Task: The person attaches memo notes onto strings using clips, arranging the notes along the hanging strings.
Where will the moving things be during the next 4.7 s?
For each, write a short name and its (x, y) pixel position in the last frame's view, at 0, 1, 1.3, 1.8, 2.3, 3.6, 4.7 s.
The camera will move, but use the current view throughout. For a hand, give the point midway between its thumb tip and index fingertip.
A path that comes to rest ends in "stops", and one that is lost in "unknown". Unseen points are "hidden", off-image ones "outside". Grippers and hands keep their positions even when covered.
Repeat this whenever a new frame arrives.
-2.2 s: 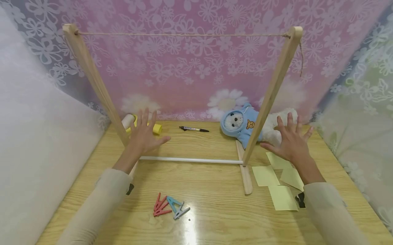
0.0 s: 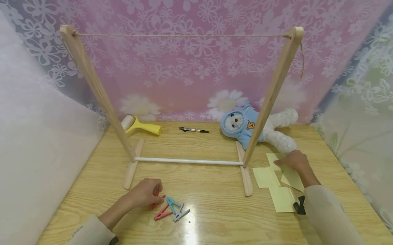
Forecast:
yellow memo note: (274, 161) (288, 168) (293, 171) (273, 170) (247, 159) (161, 119) (114, 61)
red clothespin: (157, 201) (159, 197) (159, 192) (164, 180) (171, 171) (107, 53) (91, 24)
left hand: (167, 196) (164, 194) (165, 191) (169, 179) (178, 167) (105, 48) outside

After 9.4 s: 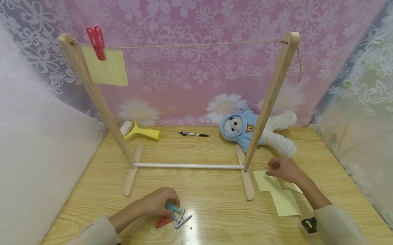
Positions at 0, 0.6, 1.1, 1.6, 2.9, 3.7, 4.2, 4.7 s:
yellow memo note: (266, 181) (265, 181) (264, 181) (266, 177) (218, 165) (179, 116) (163, 92) hidden
light blue clothespin: (174, 210) (173, 210) (174, 204) (175, 197) (162, 143) hidden hidden hidden
left hand: (181, 211) (180, 214) (180, 208) (181, 196) (170, 144) unknown
right hand: (270, 170) (272, 172) (272, 172) (275, 168) (236, 160) (196, 121) (180, 100) unknown

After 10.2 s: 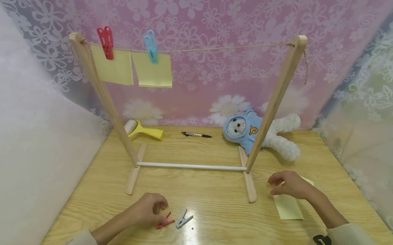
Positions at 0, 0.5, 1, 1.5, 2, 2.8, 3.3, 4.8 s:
yellow memo note: (288, 207) (288, 207) (292, 212) (279, 207) (252, 193) (224, 135) (210, 116) (191, 73)
red clothespin: (165, 222) (167, 216) (166, 210) (165, 201) (168, 195) (174, 152) (177, 112) hidden
left hand: (173, 212) (173, 217) (172, 212) (173, 204) (175, 196) (181, 153) (183, 115) unknown
right hand: (272, 187) (283, 196) (286, 200) (282, 194) (260, 181) (235, 137) (223, 122) (209, 80)

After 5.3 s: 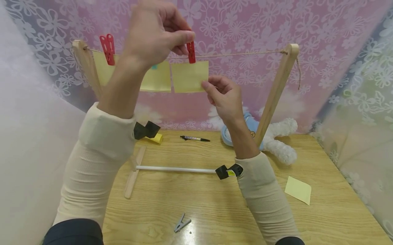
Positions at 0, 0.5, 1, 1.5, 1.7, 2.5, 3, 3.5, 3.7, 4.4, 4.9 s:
gray clothespin: (182, 225) (182, 225) (182, 225) (182, 225) (182, 225) (182, 225) (182, 225) (182, 225) (182, 225) (188, 221) (189, 219)
left hand: (197, 37) (197, 46) (198, 48) (198, 46) (198, 46) (198, 39) (187, 119) (190, 179) (192, 192) (191, 226) (189, 222)
right hand: (208, 84) (208, 84) (207, 83) (206, 84) (206, 86) (207, 86) (231, 120) (268, 161) (281, 168) (304, 181) (306, 187)

